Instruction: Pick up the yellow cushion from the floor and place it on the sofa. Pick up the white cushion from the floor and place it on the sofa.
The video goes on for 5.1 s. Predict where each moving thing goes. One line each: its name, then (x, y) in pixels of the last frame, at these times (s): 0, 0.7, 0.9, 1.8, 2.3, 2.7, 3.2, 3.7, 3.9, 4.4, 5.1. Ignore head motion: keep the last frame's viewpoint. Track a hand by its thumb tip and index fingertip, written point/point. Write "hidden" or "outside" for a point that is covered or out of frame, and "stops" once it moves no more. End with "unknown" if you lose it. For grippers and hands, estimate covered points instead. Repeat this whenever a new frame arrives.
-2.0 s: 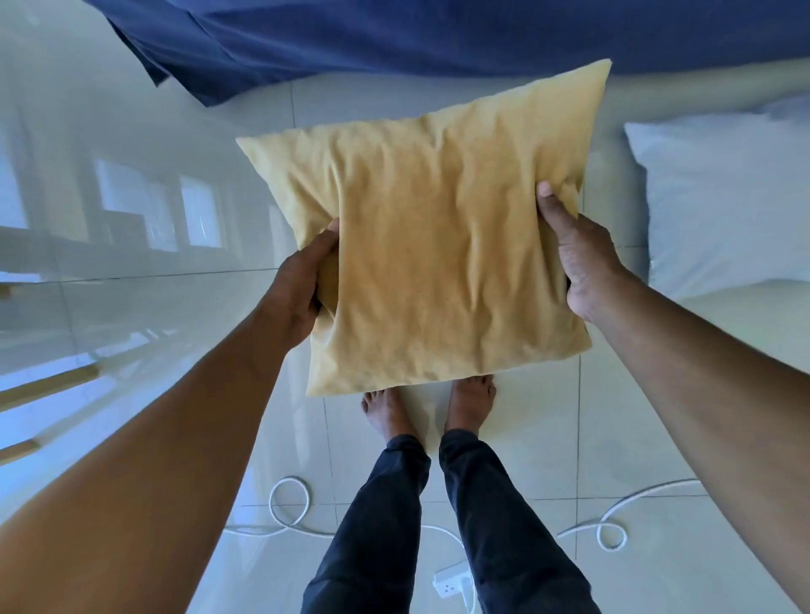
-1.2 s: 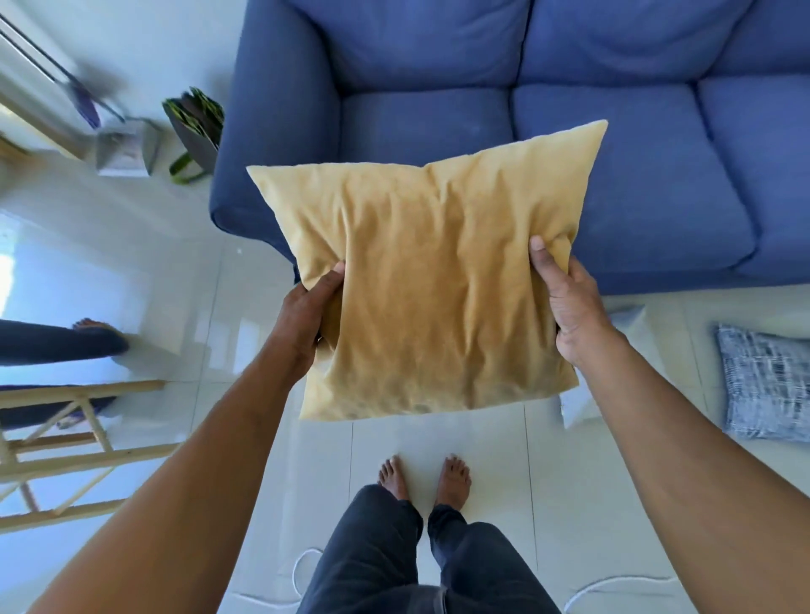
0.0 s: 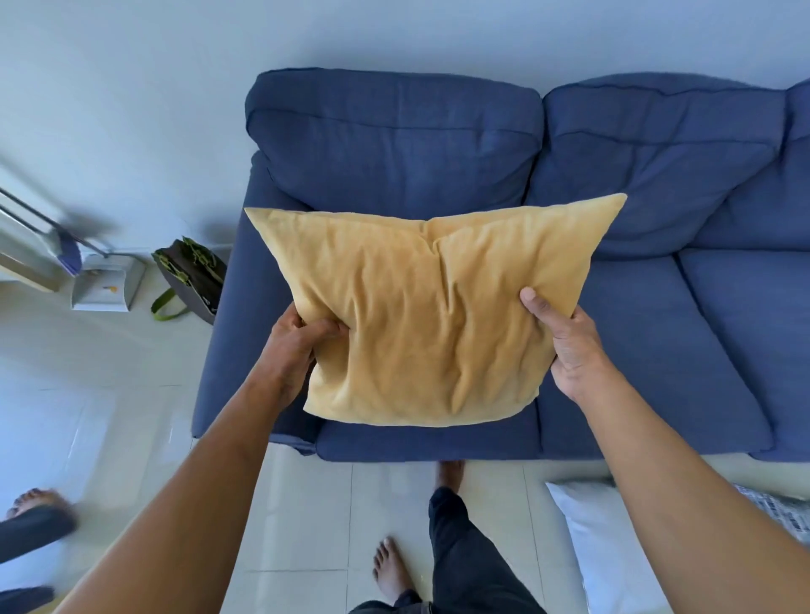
yellow cushion: (433, 317) (434, 269) (433, 254) (426, 263) (422, 256) (413, 257) stops
left hand: (346, 333)/(341, 300) (374, 241)/(365, 224) (369, 229)/(362, 211) (351, 169)/(349, 171) (336, 174)/(335, 174) (332, 195)/(339, 201) (471, 227)/(462, 210) (671, 357)/(662, 314) (770, 462)/(762, 405) outside (748, 551)/(744, 517)
right hand: (525, 291)/(529, 282) (491, 210)/(501, 210) (488, 203)/(499, 202) (496, 169)/(501, 174) (500, 176)/(508, 179) (515, 180)/(520, 191) (561, 242)/(589, 234) (746, 417)/(802, 419) outside outside outside

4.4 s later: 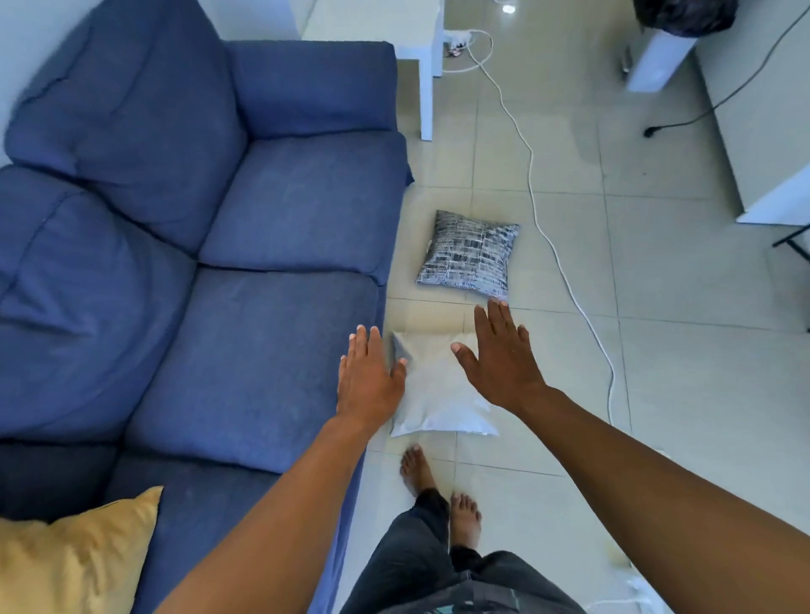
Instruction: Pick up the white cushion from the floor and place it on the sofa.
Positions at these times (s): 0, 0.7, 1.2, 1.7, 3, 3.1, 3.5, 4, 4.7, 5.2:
white cushion: (440, 384) (440, 384) (440, 384) (443, 370) (340, 280) (307, 278) (228, 305) (211, 344) (167, 348) (160, 356)
left hand: (399, 354)/(370, 323) (418, 346)/(399, 331) (416, 368)/(401, 370) (423, 351)/(417, 362) (261, 282)/(261, 281) (225, 283)/(227, 285) (111, 314)/(116, 320) (109, 349)/(105, 357) (75, 364)/(71, 378) outside
right hand: (460, 340)/(484, 306) (469, 339)/(487, 326) (467, 365)/(484, 358) (460, 350)/(468, 358) (341, 212)/(347, 220) (302, 212)/(309, 219) (179, 224)/(197, 236) (132, 253)/(147, 255) (105, 271)/(120, 268) (79, 235)/(86, 235)

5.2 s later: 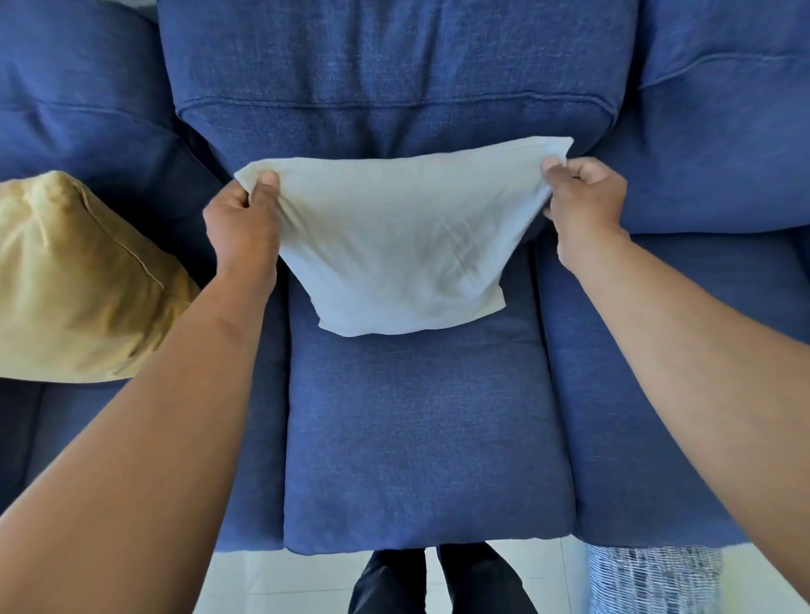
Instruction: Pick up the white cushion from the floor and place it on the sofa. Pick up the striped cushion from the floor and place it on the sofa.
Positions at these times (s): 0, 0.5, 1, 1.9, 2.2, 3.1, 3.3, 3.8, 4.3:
black and white striped cushion: (654, 581) (654, 581) (654, 581) (654, 581) (654, 581) (654, 581) (654, 581) (690, 606) outside
left hand: (274, 177)/(281, 194) (269, 246)/(239, 239) (511, 401)/(487, 330) outside outside (706, 593)/(707, 559) (682, 578)/(671, 540) (692, 573)/(684, 556) outside
right hand: (539, 165)/(542, 181) (549, 212)/(545, 208) (661, 410)/(716, 372) outside outside outside outside outside outside

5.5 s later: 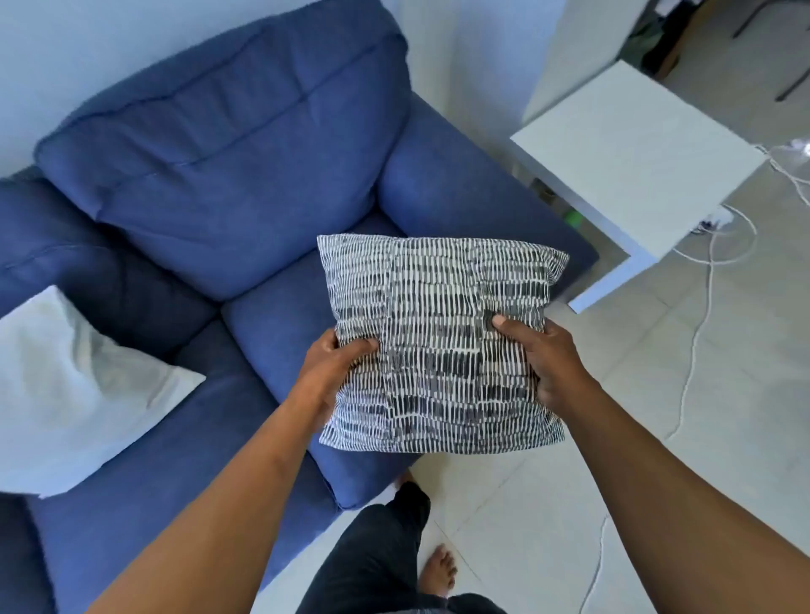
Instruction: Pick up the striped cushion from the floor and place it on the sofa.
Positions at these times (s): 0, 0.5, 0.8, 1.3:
black and white striped cushion: (439, 343) (363, 309) (345, 279) (313, 235)
left hand: (381, 344)/(368, 333) (301, 314)/(290, 314) (304, 286)/(289, 293) (276, 256)/(261, 256)
right hand: (489, 320)/(498, 314) (392, 257)/(398, 246) (381, 229)/(398, 217) (350, 207)/(367, 196)

